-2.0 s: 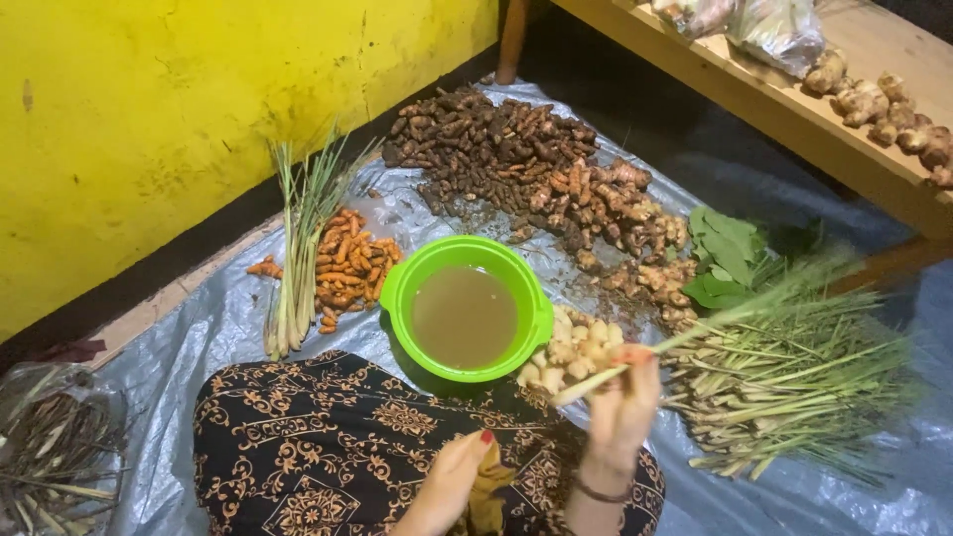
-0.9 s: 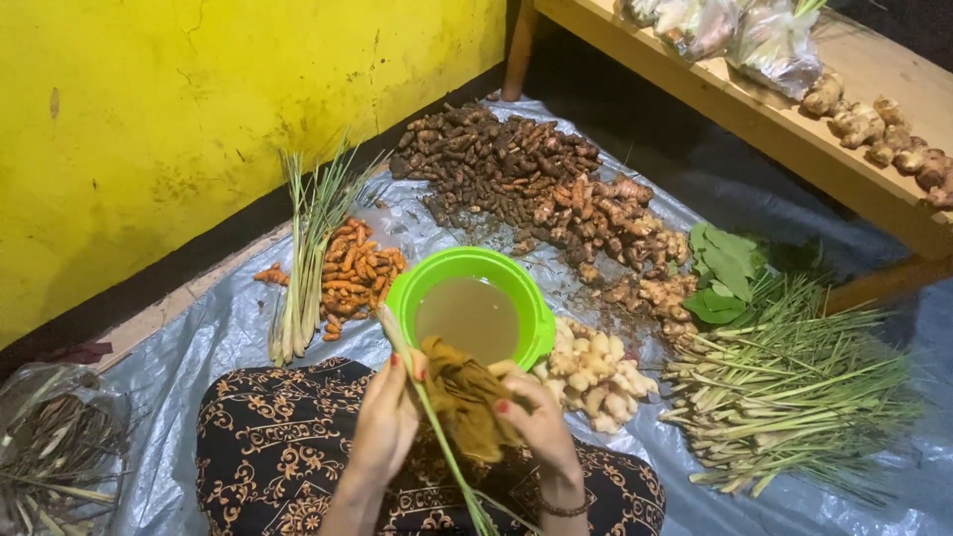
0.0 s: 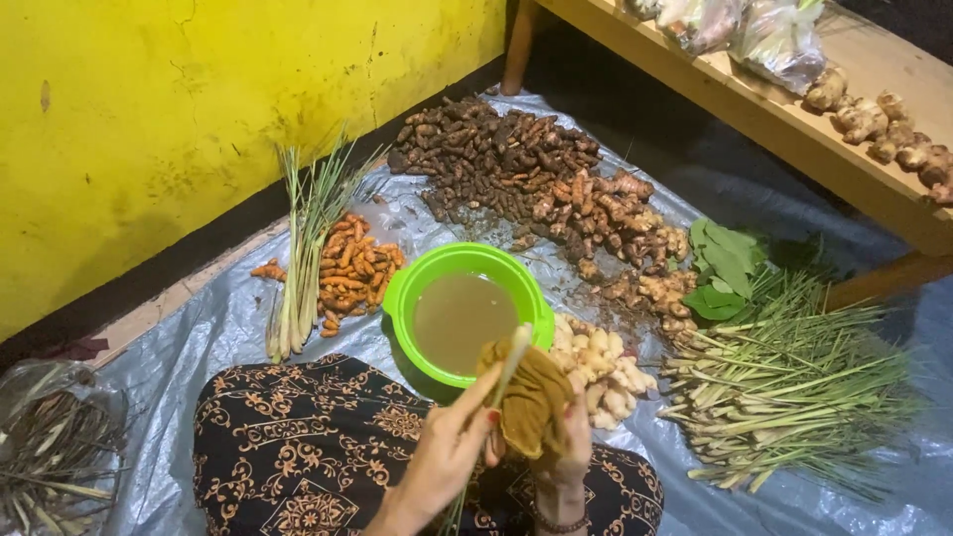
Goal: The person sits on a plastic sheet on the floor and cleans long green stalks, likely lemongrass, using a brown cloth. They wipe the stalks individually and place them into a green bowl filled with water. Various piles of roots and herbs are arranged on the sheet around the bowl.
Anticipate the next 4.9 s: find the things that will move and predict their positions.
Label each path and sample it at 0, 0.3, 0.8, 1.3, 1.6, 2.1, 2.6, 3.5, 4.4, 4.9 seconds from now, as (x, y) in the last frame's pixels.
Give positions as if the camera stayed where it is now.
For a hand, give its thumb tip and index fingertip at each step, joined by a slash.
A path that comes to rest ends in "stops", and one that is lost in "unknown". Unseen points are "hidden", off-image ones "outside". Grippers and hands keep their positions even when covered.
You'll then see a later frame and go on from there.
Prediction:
lemongrass stalk: (474, 454) (486, 436) (497, 441) (502, 453) (488, 443) (495, 465) (460, 464) stops
brown cloth: (529, 398) (511, 407) (544, 419) (576, 425) (552, 413) (594, 432) (570, 436) (552, 426) (556, 415) (567, 446)
left hand: (493, 413)/(503, 362) (492, 419)/(480, 350) (503, 453)/(505, 376) (528, 459)/(539, 401) (513, 443)/(505, 373) (535, 456)/(523, 391) (519, 450)/(511, 384) (505, 451)/(506, 386) (510, 455)/(524, 425) (511, 460)/(525, 437)
right hand: (555, 403)/(539, 357) (506, 423)/(551, 355) (542, 425)/(595, 353) (597, 403)/(611, 375) (544, 406)/(596, 343) (584, 401)/(603, 387) (610, 402)/(590, 392) (524, 410)/(577, 362) (524, 420)/(579, 368) (611, 422)/(575, 412)

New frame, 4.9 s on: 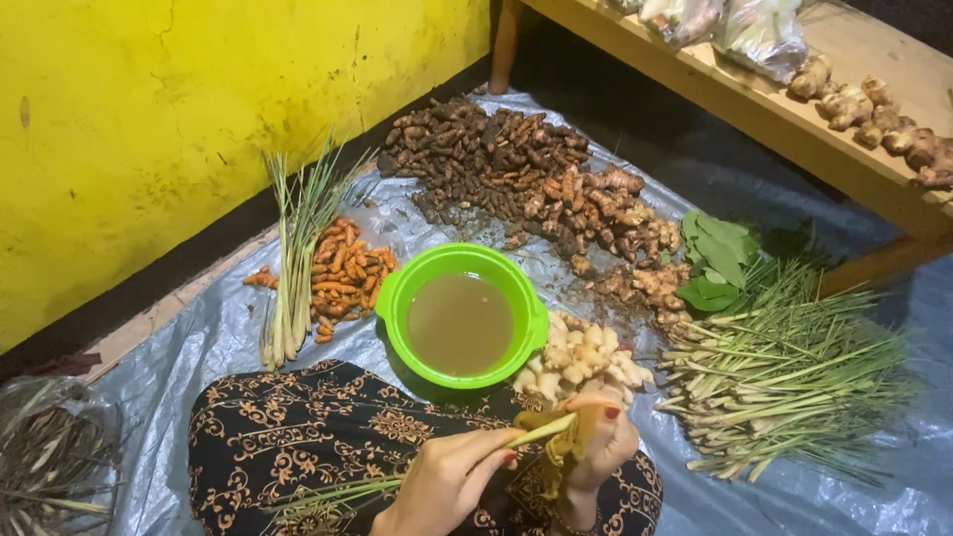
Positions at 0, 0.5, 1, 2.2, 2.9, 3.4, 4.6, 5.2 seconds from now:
lemongrass stalk: (454, 462) (445, 455) (444, 455) (445, 456) (413, 426) (318, 404) (532, 341) (586, 391)
brown cloth: (560, 442) (537, 420) (521, 416) (534, 438) (525, 431) (490, 443) (494, 417) (571, 400)
left hand: (503, 458)/(517, 434) (475, 448)/(497, 419) (476, 447)/(493, 420) (482, 448)/(500, 427) (475, 423)/(476, 391) (442, 403)/(461, 368) (491, 457)/(509, 451) (513, 470)/(514, 497)
right hand: (603, 418)/(567, 408) (527, 407)/(540, 381) (493, 433)/(543, 354) (529, 410)/(545, 380) (540, 404)/(545, 392) (536, 409)/(503, 396) (481, 413)/(496, 393) (583, 387)/(575, 384)

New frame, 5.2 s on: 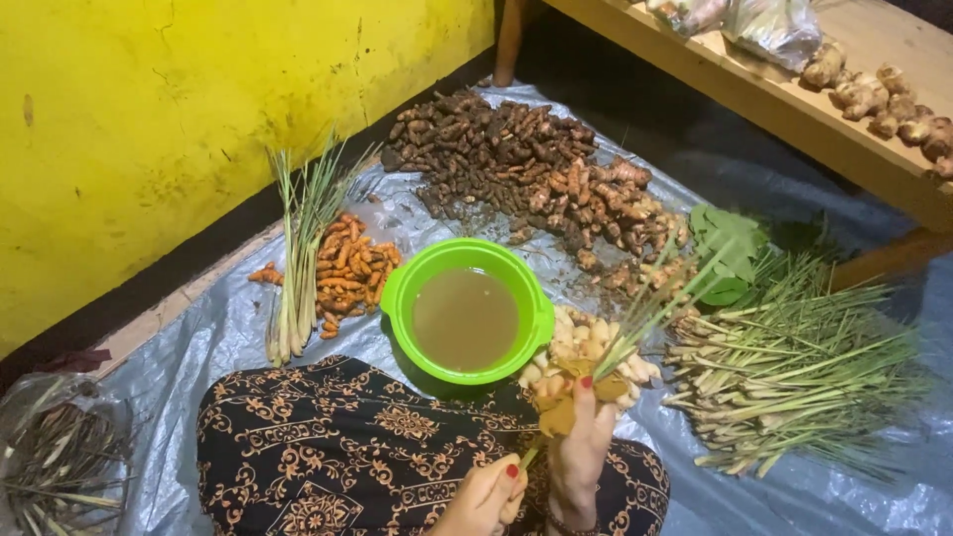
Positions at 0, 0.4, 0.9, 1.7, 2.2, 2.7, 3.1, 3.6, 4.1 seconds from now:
lemongrass stalk: (588, 387) (572, 422) (564, 428) (538, 437) (533, 461) (454, 448) (464, 459) (475, 493) (445, 501)
brown cloth: (573, 396) (612, 380) (614, 376) (617, 367) (651, 370) (591, 398) (489, 451) (499, 476) (461, 519)
left hand: (515, 466)/(516, 493) (501, 496)/(502, 520) (483, 499)/(485, 526) (453, 501)/(460, 507) unknown
right hand: (585, 383)/(577, 380) (631, 359)/(618, 362) (635, 357)/(622, 363) (629, 344)/(612, 357) (667, 351)/(644, 356) (625, 394)/(611, 355) (533, 438)/(500, 419) (505, 455)/(502, 443) (452, 495)/(464, 492)

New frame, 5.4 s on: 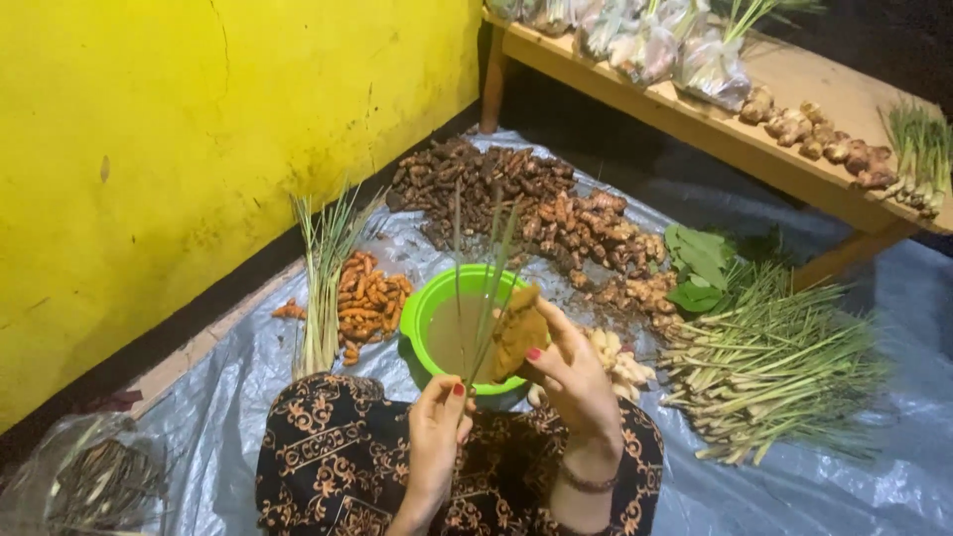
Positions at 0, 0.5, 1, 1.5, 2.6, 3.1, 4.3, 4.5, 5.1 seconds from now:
lemongrass stalk: (465, 393) (462, 386) (468, 380) (489, 380) (506, 398) (508, 400) (504, 406) (477, 407) (487, 397)
brown cloth: (518, 333) (486, 369) (498, 359) (521, 353) (585, 336) (598, 334) (625, 331) (664, 335) (531, 350)
left hand: (461, 390)/(469, 386) (461, 396)/(466, 387) (465, 390)/(471, 388) (486, 392)/(496, 393) (500, 404)/(507, 414) (500, 408)/(504, 418) (496, 416)/(492, 428) (474, 409)/(474, 419) (482, 416)/(482, 408)
right hand: (524, 352)/(521, 292) (473, 383)/(472, 336) (497, 383)/(491, 331) (513, 365)/(516, 334) (574, 341)/(584, 324) (589, 337)/(606, 321) (615, 328)/(628, 312) (665, 331)/(671, 322) (527, 366)/(532, 325)

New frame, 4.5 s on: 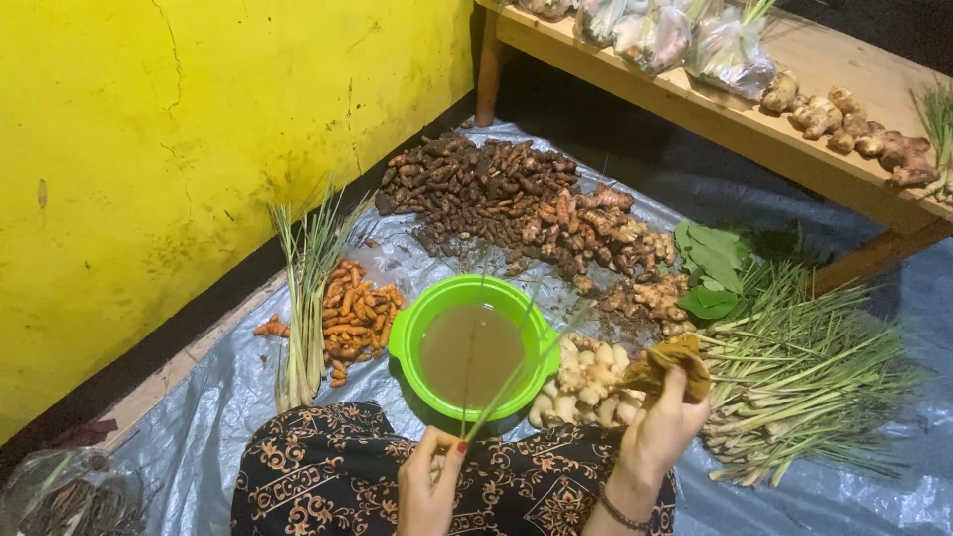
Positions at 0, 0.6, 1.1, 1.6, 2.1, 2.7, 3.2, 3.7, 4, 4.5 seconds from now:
lemongrass stalk: (466, 441) (474, 438) (480, 441) (481, 435) (491, 439) (512, 454) (520, 461) (525, 469) stops
brown cloth: (672, 366) (520, 389) (523, 399) (524, 407) (534, 403) (570, 395) (592, 393) (622, 393) (632, 396) (647, 396)
left hand: (462, 443)/(463, 454) (471, 453)/(471, 444) (475, 453)/(478, 451) (474, 455)/(475, 453) (483, 458)/(483, 455) (503, 476)/(502, 477) (505, 485)/(504, 488) (507, 493)/(507, 496) (510, 497)/(508, 500) (501, 500)/(500, 503)
right hand: (672, 364)/(680, 352) (516, 406)/(521, 360) (509, 415)/(521, 368) (499, 418)/(516, 381) (514, 405)/(528, 379) (571, 392)/(573, 370) (586, 378)/(595, 368) (609, 373)/(617, 373) (624, 373)/(638, 383) (651, 375)/(660, 376)

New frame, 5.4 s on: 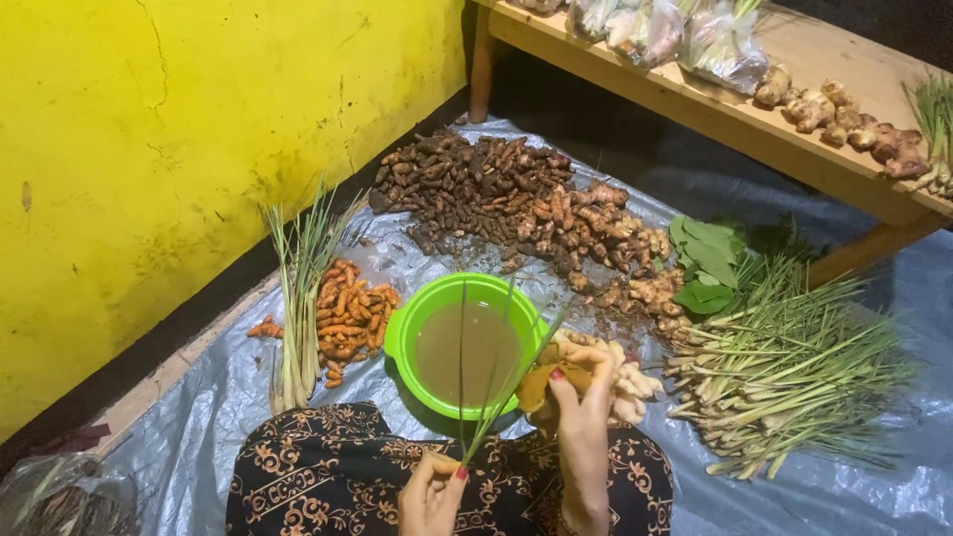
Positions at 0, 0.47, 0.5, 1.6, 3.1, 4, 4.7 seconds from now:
lemongrass stalk: (468, 457) (469, 456) (469, 456) (467, 451) (488, 457) (502, 458) (507, 461)
brown cloth: (548, 387) (529, 386) (527, 386) (513, 408) (533, 402) (544, 396) (555, 397)
left hand: (463, 477)/(459, 478) (465, 477)/(461, 478) (465, 477)/(461, 478) (460, 473)/(459, 476) (481, 485)/(477, 486) (494, 489)/(487, 488) (493, 495)/(487, 495)
right hand: (555, 378)/(566, 356) (554, 378)/(521, 378) (553, 379)/(518, 386) (519, 407)/(518, 379) (522, 398)/(572, 343) (528, 386)/(593, 336) (541, 392)/(611, 339)

